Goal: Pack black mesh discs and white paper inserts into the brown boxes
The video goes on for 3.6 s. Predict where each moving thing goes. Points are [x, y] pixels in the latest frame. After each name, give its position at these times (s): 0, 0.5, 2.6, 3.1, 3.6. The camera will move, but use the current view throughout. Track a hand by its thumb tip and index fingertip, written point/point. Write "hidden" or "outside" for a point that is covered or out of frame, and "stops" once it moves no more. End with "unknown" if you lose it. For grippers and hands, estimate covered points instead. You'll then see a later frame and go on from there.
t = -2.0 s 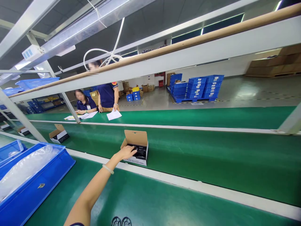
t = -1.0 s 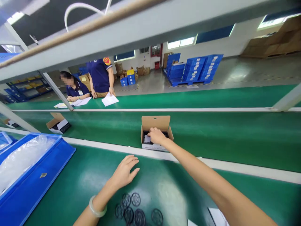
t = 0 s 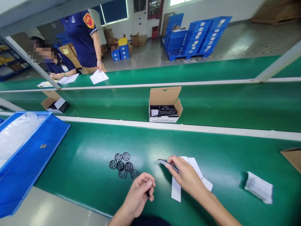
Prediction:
white paper insert: [168, 166] [151, 188] [168, 198] [165, 198] [168, 198]
left hand: [152, 181]/[153, 181] [155, 179]/[154, 185] [178, 187]/[174, 193] [175, 188]/[170, 195] [179, 188]/[176, 193]
right hand: [167, 165]/[168, 168] [230, 169]/[233, 156] unknown

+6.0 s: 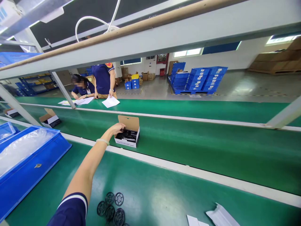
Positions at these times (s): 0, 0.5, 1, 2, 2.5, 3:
small white pouch: hidden hidden hidden [152, 138] [169, 149] [169, 149]
black mesh disc: [103, 205] [103, 205] [103, 205] [103, 205] [104, 193] [82, 208]
left hand: [127, 127]/[126, 128] [133, 134]/[136, 137] [144, 139]/[145, 135] [102, 203]/[108, 193] [105, 189]/[102, 189] [83, 204]/[82, 199]

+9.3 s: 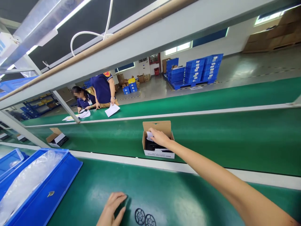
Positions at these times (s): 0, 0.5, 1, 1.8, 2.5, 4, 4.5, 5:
small white pouch: [150, 136] [162, 147] [171, 148] [171, 148] [171, 148] hidden hidden hidden
black mesh disc: [140, 216] [140, 216] [126, 208] outside outside outside outside hidden
left hand: [124, 206]/[129, 198] [133, 223]/[139, 203] [127, 217]/[127, 200] outside outside outside outside outside
right hand: [152, 138]/[150, 134] [162, 141]/[162, 144] outside/[198, 222] outside outside unknown

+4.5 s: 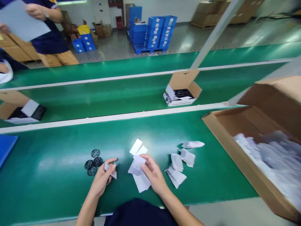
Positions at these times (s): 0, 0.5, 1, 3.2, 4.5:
white paper insert: [111, 170] [121, 175] [122, 179] [85, 110] [101, 105]
small white pouch: [137, 165] [145, 158] [145, 157] [139, 136] [93, 104]
black mesh disc: [95, 153] [95, 153] [95, 153] [95, 153] [95, 147]
left hand: [118, 163]/[118, 159] [128, 173]/[129, 177] [124, 169]/[130, 177] [82, 105]/[83, 106] [95, 155]/[101, 154]
right hand: [144, 164]/[141, 158] [148, 155]/[147, 151] [147, 155]/[147, 151] [137, 127]/[136, 126] [107, 117]/[103, 116]

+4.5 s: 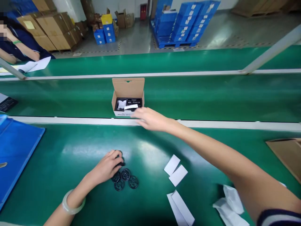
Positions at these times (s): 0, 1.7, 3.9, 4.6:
black mesh disc: [119, 155] hidden [133, 201] [94, 194]
white paper insert: hidden outside [121, 188] [101, 180]
small white pouch: [229, 214] [233, 218] hidden [184, 160]
left hand: [120, 165]/[126, 164] [173, 208]/[172, 213] [115, 183]/[120, 176] [93, 180]/[92, 171]
right hand: [137, 122]/[132, 120] [225, 196]/[219, 180] unknown

